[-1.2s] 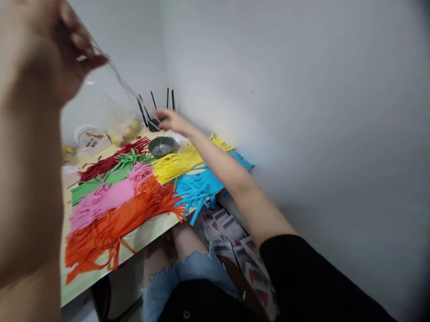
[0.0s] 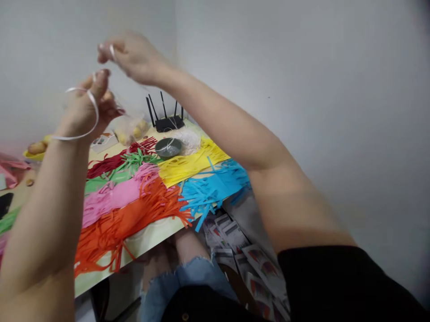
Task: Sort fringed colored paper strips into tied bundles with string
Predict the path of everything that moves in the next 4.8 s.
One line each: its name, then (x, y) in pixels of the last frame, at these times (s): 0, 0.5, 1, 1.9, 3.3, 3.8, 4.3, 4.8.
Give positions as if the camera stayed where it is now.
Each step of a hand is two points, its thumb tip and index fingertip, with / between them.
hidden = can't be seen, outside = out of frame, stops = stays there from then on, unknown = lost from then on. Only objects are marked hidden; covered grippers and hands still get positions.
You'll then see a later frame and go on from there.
white string: (94, 109) (77, 121) (72, 174) (128, 183) (93, 244) (89, 253) (91, 253) (85, 264)
right hand: (106, 43)/(108, 63) (178, 113)/(176, 122) (132, 154)/(138, 163) (165, 153)/(165, 150) (106, 247)/(111, 248) (107, 255)/(111, 255) (113, 250)/(118, 251) (110, 254)/(114, 256)

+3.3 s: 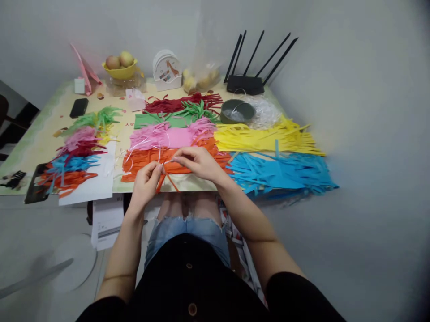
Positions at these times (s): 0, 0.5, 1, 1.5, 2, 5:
white string: (160, 154) (158, 158) (162, 158) (160, 162) (160, 162) (154, 168)
left hand: (163, 165)/(163, 175) (170, 173)/(166, 184) (173, 172)/(172, 184) (172, 175)/(172, 185) (172, 173)/(174, 183) (94, 176)/(90, 173)
right hand: (172, 160)/(172, 165) (176, 166)/(174, 169) (183, 164)/(182, 168) (185, 164)/(184, 168) (181, 169)/(180, 174) (184, 166)/(183, 165)

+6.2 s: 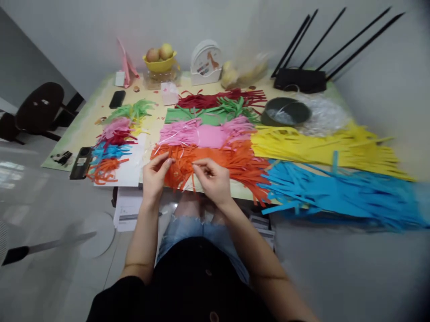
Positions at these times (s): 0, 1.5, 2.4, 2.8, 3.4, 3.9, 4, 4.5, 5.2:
white string: (183, 156) (189, 153) (208, 171) (209, 173) (210, 133) (209, 134) (208, 134) (214, 154) (213, 161)
orange paper tassel: (175, 166) (193, 177) (189, 170) (190, 172) (199, 182) (199, 181) (198, 181) (189, 178) (192, 178)
blue paper tassel: (111, 152) (111, 152) (121, 152) (113, 140) (199, 166) (198, 163) (199, 164) (181, 167) (184, 167)
dark red paper tassel: (120, 138) (120, 138) (120, 138) (120, 138) (120, 138) (120, 138) (120, 138) (120, 138) (105, 121)
left hand: (174, 160)/(171, 155) (191, 172)/(196, 168) (120, 144)/(119, 144) (89, 108)/(82, 116) (197, 155)/(193, 146) (195, 158)/(197, 153) (194, 159)/(198, 155) (171, 148)/(169, 148) (95, 105)/(93, 105)
right hand: (195, 166)/(193, 167) (198, 167)/(197, 158) (223, 151)/(225, 154) (218, 152)/(218, 153) (201, 157)/(199, 161) (199, 157)/(198, 153) (199, 158)/(198, 149) (235, 142)/(237, 144) (222, 147)/(223, 148)

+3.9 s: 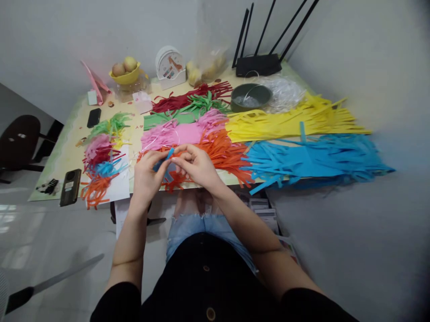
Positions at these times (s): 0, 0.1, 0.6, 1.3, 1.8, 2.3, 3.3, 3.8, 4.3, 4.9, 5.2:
white string: (175, 136) (174, 136) (187, 153) (190, 159) (176, 136) (177, 135) (196, 148) (195, 158) (174, 136) (177, 128) (178, 128)
blue paper tassel: (165, 165) (166, 166) (152, 171) (158, 170) (167, 178) (168, 183) (161, 163) (161, 158) (162, 161) (170, 166) (171, 169)
dark red paper tassel: (101, 157) (101, 157) (101, 157) (80, 145) (165, 161) (167, 163) (163, 145) (163, 142) (166, 145) (176, 151) (176, 151)
pink paper tassel: (99, 144) (99, 144) (99, 144) (99, 144) (99, 144) (99, 144) (93, 148) (96, 152) (95, 131) (160, 154) (166, 154)
left hand: (170, 161)/(171, 156) (169, 161)/(172, 157) (151, 155)/(150, 156) (67, 132)/(65, 132) (166, 151)/(164, 147) (164, 152)/(164, 144) (114, 134)/(117, 137) (111, 147)/(110, 146) (112, 125)/(106, 126) (168, 143)/(161, 139) (168, 147)/(166, 147)
right hand: (169, 159)/(172, 155) (170, 159)/(171, 151) (201, 138)/(206, 139) (194, 144)/(196, 145) (171, 154)/(171, 157) (174, 152)/(174, 155) (207, 131)/(212, 136) (201, 134)/(206, 139) (184, 140)/(186, 142) (170, 147)/(174, 153) (169, 144)/(172, 146)

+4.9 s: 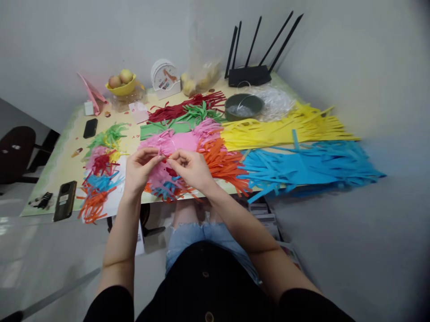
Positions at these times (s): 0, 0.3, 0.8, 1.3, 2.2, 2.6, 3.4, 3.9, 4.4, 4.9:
pink paper tassel: (157, 172) (162, 171) (164, 170) (165, 166) (176, 175) (170, 174) (165, 174) (166, 171) (167, 177) (170, 174)
yellow paper tassel: (116, 155) (116, 155) (116, 155) (103, 140) (160, 180) (157, 174) (157, 168) (166, 163) (165, 162) (168, 171)
left hand: (165, 157)/(159, 153) (166, 161)/(164, 161) (141, 154)/(144, 154) (83, 133)/(89, 134) (157, 155)/(154, 151) (154, 154)/(152, 153) (154, 159)/(157, 158) (158, 161)/(161, 162) (160, 163)/(166, 160) (157, 161)/(157, 160)
right hand: (167, 162)/(171, 167) (166, 159)/(170, 160) (197, 142)/(200, 145) (193, 146)/(196, 148) (169, 160)/(169, 161) (172, 161)/(171, 162) (168, 164)/(172, 168) (168, 161)/(173, 164) stops

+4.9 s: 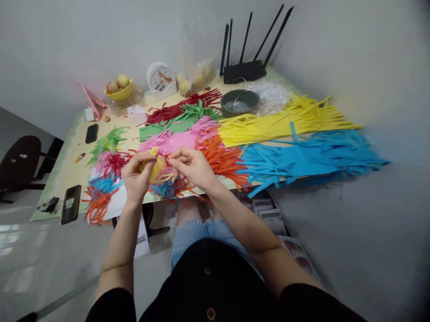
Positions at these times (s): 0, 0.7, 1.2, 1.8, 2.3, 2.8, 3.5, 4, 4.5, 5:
white string: (171, 145) (172, 143) (172, 142) (170, 144) (165, 142) (136, 171) (180, 198) (182, 205) (185, 207) (164, 155)
green paper tassel: (109, 141) (109, 141) (109, 141) (109, 141) (104, 142) (87, 146) (152, 160) (151, 164) (155, 168) (151, 172)
blue paper tassel: (165, 190) (167, 192) (169, 189) (167, 191) (167, 184) (169, 183) (158, 189) (161, 196) (164, 197) (173, 198)
pink paper tassel: (168, 173) hidden hidden (172, 173) (160, 170) (165, 168) (159, 177) (161, 183) (164, 185) hidden
yellow paper tassel: (156, 165) (158, 174) (160, 174) (169, 172) (170, 160) (173, 152) hidden hidden hidden hidden
left hand: (154, 160)/(154, 159) (160, 164)/(155, 161) (164, 162)/(159, 156) (170, 165)/(164, 164) (121, 140)/(122, 143) (82, 131)/(82, 136) (153, 152)/(148, 147) (152, 158)/(148, 154) (160, 168)/(162, 167) (167, 178)/(168, 180)
right hand: (166, 161)/(170, 162) (164, 161)/(167, 163) (167, 160)/(169, 162) (167, 157)/(171, 159) (193, 147)/(197, 151) (190, 150)/(193, 153) (158, 156)/(159, 158) (159, 162)/(163, 166) (159, 166)/(162, 159) (164, 172)/(170, 171)

